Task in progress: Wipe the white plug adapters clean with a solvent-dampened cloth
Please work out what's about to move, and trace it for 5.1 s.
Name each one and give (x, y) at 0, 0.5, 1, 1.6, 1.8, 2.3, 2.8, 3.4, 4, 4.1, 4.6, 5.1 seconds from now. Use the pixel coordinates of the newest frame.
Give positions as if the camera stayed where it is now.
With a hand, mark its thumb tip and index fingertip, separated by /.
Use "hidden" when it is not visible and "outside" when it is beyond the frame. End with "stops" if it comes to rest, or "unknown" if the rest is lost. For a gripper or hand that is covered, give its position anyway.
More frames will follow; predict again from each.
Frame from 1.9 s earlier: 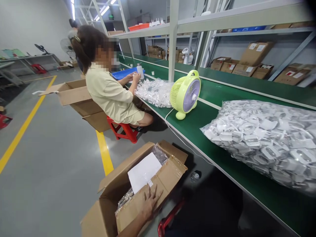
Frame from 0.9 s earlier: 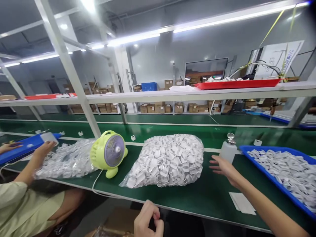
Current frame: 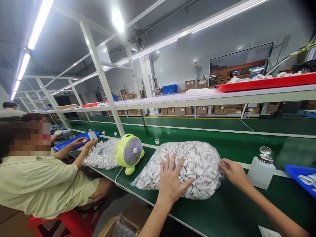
clear plastic bag of white plug adapters: (180, 169) (183, 171) (178, 168) (185, 168) (187, 167) (189, 164) (197, 169) (203, 173) (202, 172) stops
left hand: (192, 179)/(184, 156) (174, 174)/(171, 155) (225, 184)/(226, 169) (217, 180)/(221, 168) (221, 180)/(230, 173) (222, 173)/(226, 181) (227, 174)/(226, 184) (223, 173)/(228, 179) (225, 181)/(229, 184) (224, 181)/(227, 186) (225, 190)/(223, 193) (226, 188)/(225, 192)
right hand: (217, 163)/(217, 165) (219, 172)/(217, 171) (222, 176)/(224, 180) (238, 181)/(231, 178) (238, 184)/(232, 171) (235, 178)/(233, 179) (234, 189)/(233, 197) (238, 188)/(234, 190) (234, 185)/(235, 193) (237, 185)/(235, 193) (229, 185)/(223, 186) (231, 188)/(226, 188)

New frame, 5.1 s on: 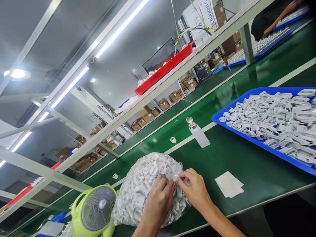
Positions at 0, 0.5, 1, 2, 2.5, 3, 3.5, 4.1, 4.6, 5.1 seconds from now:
clear plastic bag of white plug adapters: (150, 190) (151, 193) (151, 194) (150, 196) (155, 192) (153, 194) (152, 194) (156, 195) (151, 197) (156, 193)
left hand: (172, 185)/(174, 189) (172, 172)/(171, 176) (173, 175)/(170, 178) (169, 180)/(170, 175) (172, 171)/(169, 176) (172, 172)/(175, 167) (171, 173)/(173, 174) (176, 177)/(172, 179) (172, 172)/(165, 177) (171, 172)/(172, 176)
right hand: (180, 177)/(178, 181) (178, 180)/(177, 184) (179, 176)/(177, 179) (173, 174)/(174, 178) (177, 176)/(177, 179) (176, 171)/(181, 181) (177, 180)/(178, 184) (178, 163)/(177, 167) (175, 178)/(173, 182) (175, 176)/(172, 181)

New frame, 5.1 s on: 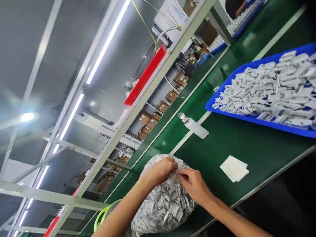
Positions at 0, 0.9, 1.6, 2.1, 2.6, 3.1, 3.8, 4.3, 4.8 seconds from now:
clear plastic bag of white plug adapters: (164, 195) (166, 197) (166, 195) (165, 195) (165, 195) (161, 192) (160, 198) (161, 201) (162, 199)
right hand: (179, 174)/(178, 180) (177, 175)/(181, 177) (179, 173)/(184, 177) (180, 173)/(184, 179) (180, 173)/(185, 178) (185, 174)/(183, 176) (183, 175)/(181, 177) (184, 178)/(185, 180) (184, 175)/(186, 179)

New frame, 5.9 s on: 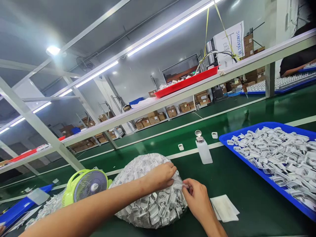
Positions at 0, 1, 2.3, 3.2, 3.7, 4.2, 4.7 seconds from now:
clear plastic bag of white plug adapters: (150, 192) (148, 185) (131, 193) (127, 187) stops
white wiping cloth: (224, 208) (224, 208) hidden (222, 206) (206, 172) (189, 136) (179, 136)
left hand: (172, 178)/(174, 177) (165, 214)/(174, 215) (184, 204)/(177, 188) outside unknown
right hand: (184, 186)/(180, 183) (195, 164)/(196, 165) (175, 176)/(174, 173) (225, 200)/(215, 190) unknown

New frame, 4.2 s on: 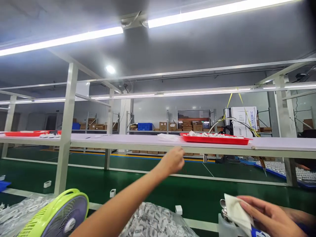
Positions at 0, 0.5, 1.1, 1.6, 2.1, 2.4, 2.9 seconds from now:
white wiping cloth: (238, 212) (246, 205) outside outside outside outside outside
left hand: (184, 161)/(188, 162) (237, 222)/(232, 192) outside outside outside outside outside
right hand: (237, 202)/(230, 201) (239, 197)/(232, 202) outside outside outside outside outside

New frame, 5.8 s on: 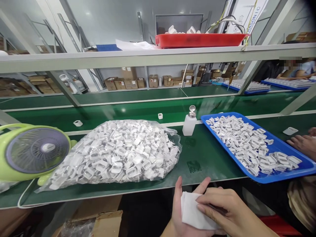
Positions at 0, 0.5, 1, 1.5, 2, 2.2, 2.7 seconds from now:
white wiping cloth: (197, 210) (199, 209) (197, 202) (228, 212) (222, 227) (220, 227) outside
left hand: (182, 178)/(213, 177) (181, 178)/(212, 181) (180, 176)/(208, 174) (205, 183)/(203, 187) (208, 203)/(200, 206) (206, 206)/(200, 213) (228, 227)/(231, 235)
right hand: (199, 208)/(194, 212) (204, 201)/(195, 187) (212, 220)/(204, 216) (216, 185)/(218, 198) (233, 225)/(232, 236) (234, 221)/(231, 234) outside

